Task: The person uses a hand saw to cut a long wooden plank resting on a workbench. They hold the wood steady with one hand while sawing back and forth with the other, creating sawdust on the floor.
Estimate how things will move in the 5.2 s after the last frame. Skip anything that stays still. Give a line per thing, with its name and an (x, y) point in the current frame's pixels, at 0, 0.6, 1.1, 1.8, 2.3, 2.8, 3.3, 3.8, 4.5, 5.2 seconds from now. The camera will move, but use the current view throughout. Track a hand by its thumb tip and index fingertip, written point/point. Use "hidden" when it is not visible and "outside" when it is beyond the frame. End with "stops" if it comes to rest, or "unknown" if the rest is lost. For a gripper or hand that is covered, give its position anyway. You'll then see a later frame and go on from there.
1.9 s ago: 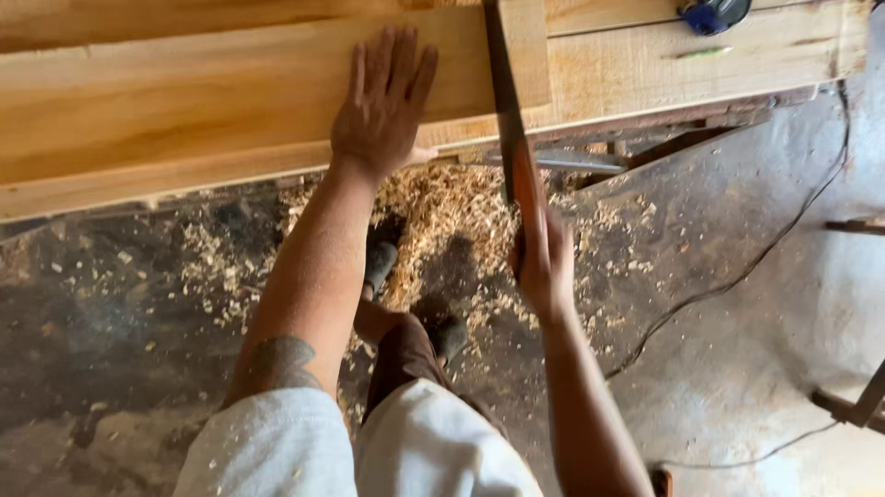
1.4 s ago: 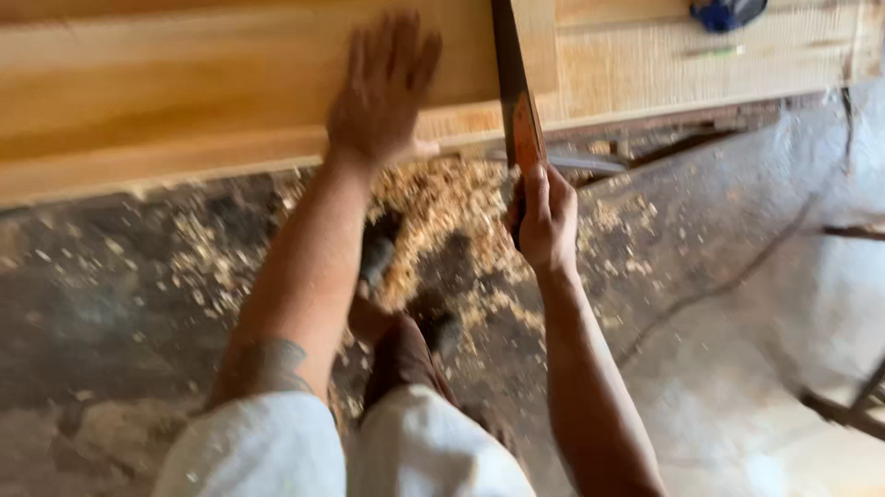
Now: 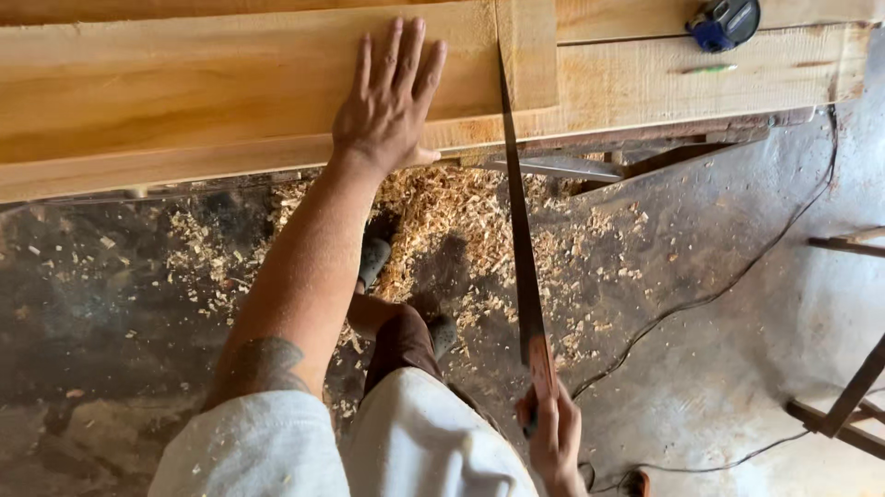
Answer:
hand saw with orange wooden handle: (526, 269) (536, 286) (533, 263) (530, 287) (528, 249) (526, 145) (517, 73) (525, 54) (521, 117) (523, 262)
right hand: (554, 370)/(528, 358) (559, 387)/(537, 385) (561, 370)/(535, 375) (553, 374)/(530, 385) (554, 346)/(532, 333) (551, 259)/(528, 279) (546, 197)/(529, 221) (542, 168)/(527, 182) (549, 240)/(530, 263) (550, 357)/(528, 364)

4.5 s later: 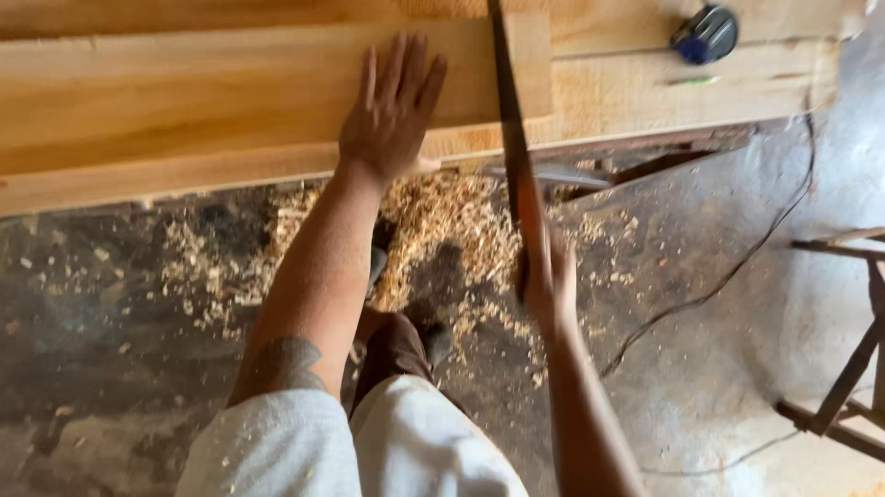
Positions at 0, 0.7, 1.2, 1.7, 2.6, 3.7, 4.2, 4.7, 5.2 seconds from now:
hand saw with orange wooden handle: (513, 131) (515, 270) (513, 199) (542, 60) (628, 221) (591, 212) (574, 224) (581, 222) (567, 227)
left hand: (440, 183)/(440, 63) (432, 176)/(428, 60) (418, 135)/(441, 63) (447, 174)/(449, 45) (615, 170)/(602, 103) (507, 254)/(526, 215) (432, 314)/(451, 303) (445, 329)/(440, 324) (449, 326)/(446, 325)
right hand: (540, 248)/(522, 271) (540, 362)/(520, 369) (528, 306)/(519, 293) (572, 176)/(552, 206) (593, 339)/(584, 349) (536, 311)/(538, 329) (520, 318)/(524, 327) (521, 318)/(527, 329) (509, 321)/(517, 336)

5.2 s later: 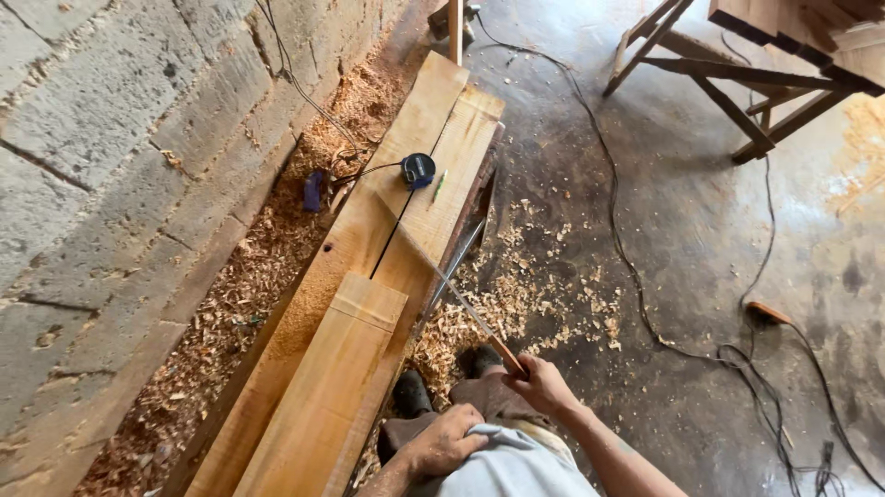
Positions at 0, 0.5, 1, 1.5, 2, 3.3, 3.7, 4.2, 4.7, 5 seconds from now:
hand saw with orange wooden handle: (463, 301) (458, 293) (454, 297) (459, 289) (393, 299) (397, 305) (420, 311) (391, 299) (437, 310) (414, 305)
long planed wooden plank: (321, 398) (305, 425) (309, 458) (293, 445) outside (256, 491) (262, 481) (252, 485) (257, 486) (266, 477)
left hand: (485, 438)/(485, 434) (335, 473)/(274, 402) outside/(289, 439) (306, 450)/(273, 408) (361, 329)/(322, 315) (362, 314)/(328, 319) (350, 317)/(327, 321) (332, 323)/(326, 319) (335, 304)/(327, 321) (326, 314)/(319, 323)
right hand: (505, 375)/(518, 373) (505, 371)/(513, 368) (504, 373)/(513, 371) (517, 372)/(527, 372) (492, 364)/(486, 364) (494, 346)/(491, 349) (520, 351)/(522, 357) (487, 334)/(485, 339) (535, 346)/(518, 340) (520, 347)/(511, 348)

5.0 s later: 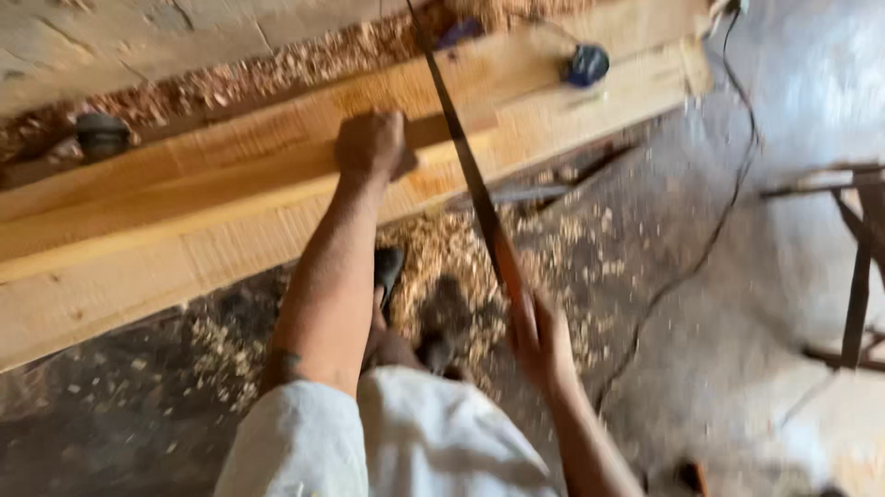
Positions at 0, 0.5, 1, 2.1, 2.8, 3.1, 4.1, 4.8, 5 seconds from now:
hand saw with orange wooden handle: (478, 193) (461, 115) (462, 101) (467, 117) (569, 90) (498, 211) (485, 177) (493, 141) (480, 141)
long planed wooden plank: (242, 186) (240, 159) (241, 178) (233, 178) (201, 181) (184, 181) (220, 192) (211, 175) (202, 173)
left hand: (402, 136)/(390, 135) (401, 127)/(391, 128) (402, 141)/(394, 134) (425, 143)/(395, 128) (426, 161)/(402, 136) (318, 198)/(283, 121) (293, 248)/(284, 147) (336, 191)/(322, 146) (373, 181)/(352, 120)
right hand: (522, 310)/(510, 307) (505, 228)/(494, 228) (503, 199)/(498, 219) (505, 215)/(493, 232) (573, 270)/(545, 267) (520, 328)/(510, 331) (487, 296)/(477, 301) (499, 259)/(484, 263) (505, 256)/(486, 260)

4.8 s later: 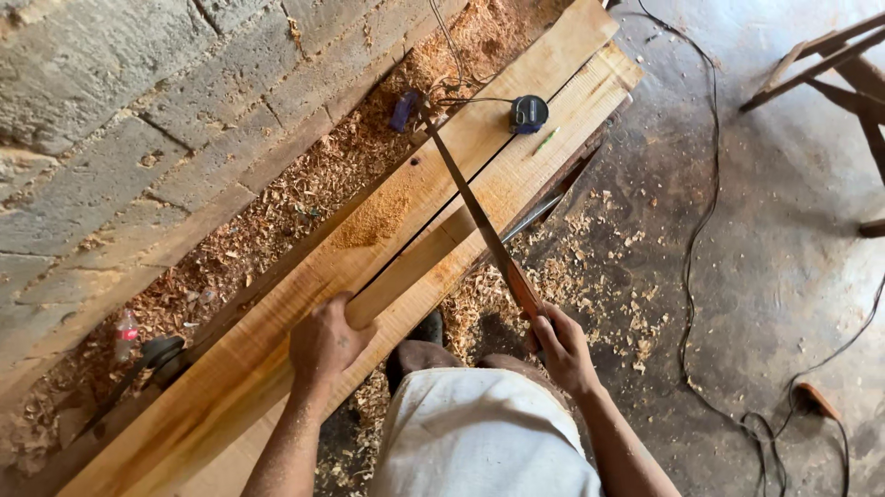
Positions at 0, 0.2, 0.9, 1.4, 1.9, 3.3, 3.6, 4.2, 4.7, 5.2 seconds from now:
hand saw with orange wooden handle: (483, 221) (474, 231) (466, 244) (470, 242) (450, 225) (470, 248) (450, 227) (421, 205) (447, 231) (555, 242)
long planed wooden plank: (283, 366) (277, 369) (278, 365) (278, 358) (293, 359) (298, 343) (288, 337) (293, 352) (295, 357) (299, 383)
left hand: (379, 323)/(350, 292) (403, 300)/(364, 260) (429, 253)/(405, 242) (408, 246)/(402, 238) (412, 255)/(407, 248) (378, 222)/(382, 238) (375, 219)/(376, 234) (386, 234)/(382, 239) (387, 229)/(385, 240) (416, 256)/(399, 245)
right hand: (537, 315)/(526, 322) (542, 315)/(527, 322) (537, 313)/(527, 316) (557, 324)/(547, 329) (533, 288)/(527, 302) (569, 325)/(558, 330) (541, 297)/(541, 309) (516, 272)/(519, 287) (531, 292)/(534, 311) (660, 338)/(640, 348)

